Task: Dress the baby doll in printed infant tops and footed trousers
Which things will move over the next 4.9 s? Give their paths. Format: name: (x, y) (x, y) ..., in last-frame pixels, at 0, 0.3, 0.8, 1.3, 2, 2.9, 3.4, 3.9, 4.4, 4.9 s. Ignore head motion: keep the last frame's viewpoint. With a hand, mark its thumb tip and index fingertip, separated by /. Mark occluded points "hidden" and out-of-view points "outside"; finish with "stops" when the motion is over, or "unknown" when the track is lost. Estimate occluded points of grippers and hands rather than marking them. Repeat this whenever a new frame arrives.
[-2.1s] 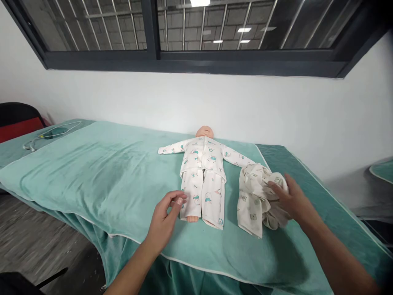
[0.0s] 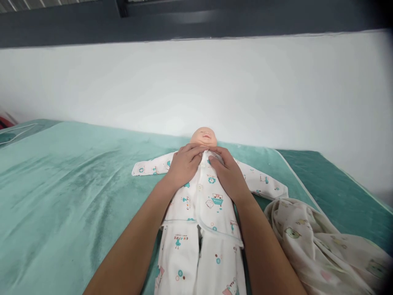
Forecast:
left hand: (199, 153)/(210, 149) (199, 153)/(211, 150) (200, 153)/(208, 150) (198, 154)/(211, 153) (197, 167)/(204, 163) (198, 166)/(202, 166) (198, 167)/(204, 165) (198, 167)/(203, 168) (199, 168)/(203, 167) (197, 166)/(203, 162)
right hand: (212, 156)/(209, 149) (209, 157)/(207, 141) (210, 157)/(202, 149) (209, 157)/(205, 149) (213, 152)/(208, 165) (209, 165)/(203, 156) (210, 165)/(205, 165) (206, 167)/(206, 168) (207, 167)/(205, 166) (206, 167)/(204, 166)

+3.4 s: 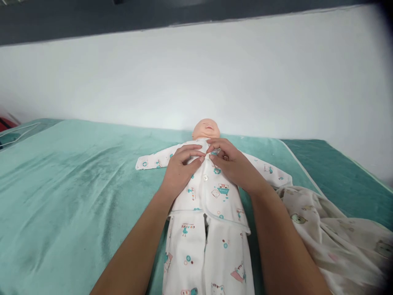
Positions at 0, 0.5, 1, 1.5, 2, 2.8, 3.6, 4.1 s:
left hand: (202, 158)/(208, 156) (202, 158)/(207, 158) (203, 158)/(207, 158) (202, 157)/(207, 153) (203, 158)/(208, 155) (204, 161)/(206, 160) (203, 180)/(205, 181) (203, 179)/(204, 181)
right hand: (214, 156)/(209, 155) (211, 157)/(211, 159) (211, 158)/(209, 157) (210, 157)/(208, 157) (211, 155)/(210, 151) (216, 156)/(213, 152) (206, 164)/(202, 172) (205, 165)/(201, 168)

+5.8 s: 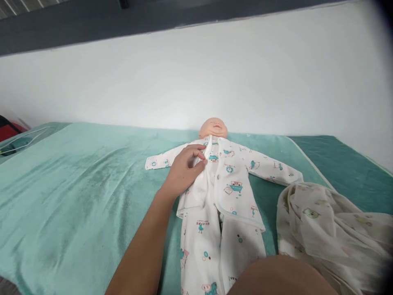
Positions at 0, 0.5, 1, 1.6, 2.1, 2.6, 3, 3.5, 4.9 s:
white infant top with teal prints: (221, 180) (222, 181) (226, 176) (237, 173) (182, 183) (181, 181) (178, 182) (180, 184) (184, 185)
left hand: (204, 161)/(205, 162) (209, 164)/(202, 166) (181, 149)/(174, 158) (159, 153)/(151, 152) (188, 153)/(195, 146) (176, 154)/(182, 148) (175, 154)/(181, 147) (175, 153)/(179, 149) (170, 158)/(174, 153)

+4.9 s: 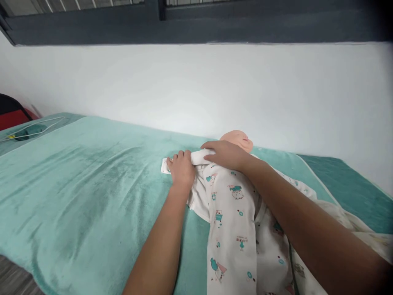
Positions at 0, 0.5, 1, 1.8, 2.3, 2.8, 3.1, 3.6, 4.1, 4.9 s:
white infant top with teal prints: (198, 190) (202, 190) (322, 215) (303, 211) (300, 211) (306, 215) (301, 214) (287, 216) stops
white infant trousers with teal prints: (249, 234) (249, 234) (249, 234) (249, 234) (249, 234) (249, 234) (249, 234) (249, 234) (232, 239) (235, 264)
baby doll: (236, 170) (235, 170) (235, 170) (226, 167) (218, 164) (211, 166) (212, 168) (217, 171) stops
left hand: (187, 162)/(190, 157) (183, 164)/(186, 157) (273, 176)/(274, 177) (261, 175)/(261, 173) (253, 164)/(255, 161) (244, 165)/(251, 157) (252, 170)/(253, 163) (213, 159)/(211, 151) (222, 172)/(214, 161) (213, 180)/(204, 186)
right hand: (208, 155)/(203, 149) (267, 178)/(263, 165) (280, 176)/(268, 165) (279, 174)/(271, 171) (284, 177)/(276, 170) (289, 172)/(283, 172) (288, 170)/(279, 169) (253, 166)/(251, 161) (227, 167)/(229, 156) (249, 190)/(256, 196)

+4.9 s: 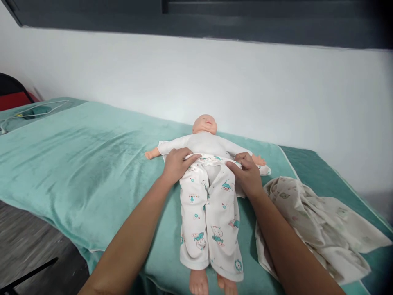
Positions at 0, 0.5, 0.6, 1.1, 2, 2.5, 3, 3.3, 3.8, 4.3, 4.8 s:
white infant trousers with teal prints: (209, 213) (207, 214) (207, 215) (205, 212) (204, 211) (202, 203) (203, 200) (203, 205) (201, 211) (200, 215) (200, 218)
left hand: (199, 154)/(191, 160) (191, 178)/(188, 164) (190, 178)/(187, 168) (185, 170)/(178, 166) (180, 169)/(179, 167) (180, 167)/(179, 164) (183, 173)/(181, 169) (182, 183)/(182, 183) (182, 202)/(178, 192) (179, 216)/(176, 213) (194, 249)/(188, 209)
right hand: (226, 162)/(232, 168) (226, 187)/(225, 177) (226, 193)/(223, 176) (220, 179)/(233, 180) (215, 186)/(214, 182) (213, 179)/(212, 179) (214, 183)/(210, 171) (214, 193)/(215, 184) (216, 209)/(220, 202) (218, 227)/(223, 227) (201, 247)/(213, 225)

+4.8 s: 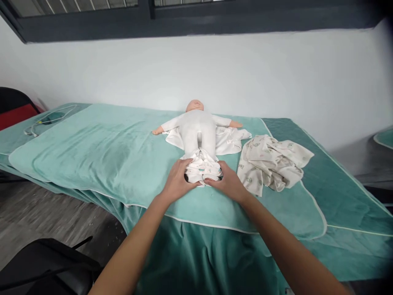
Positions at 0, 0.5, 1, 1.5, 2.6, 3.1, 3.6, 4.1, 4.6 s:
white infant trousers with teal prints: (203, 169) (201, 178) (197, 191) (189, 180) (178, 170) (176, 171) (179, 171) (167, 168) (201, 145)
left hand: (200, 182)/(193, 160) (188, 176)/(184, 169) (178, 180)/(177, 179) (173, 181)/(180, 168) (165, 155)/(154, 151) (164, 129)/(142, 132) (155, 115)/(136, 129) (161, 71)/(166, 102) (197, 175)/(196, 157)
right hand: (204, 179)/(211, 168) (206, 181)/(212, 181) (198, 191)/(193, 187) (201, 182)/(203, 181) (181, 118)/(212, 136) (202, 106)/(213, 127) (207, 127)/(231, 134) (158, 128)/(178, 111) (212, 99)/(214, 100)

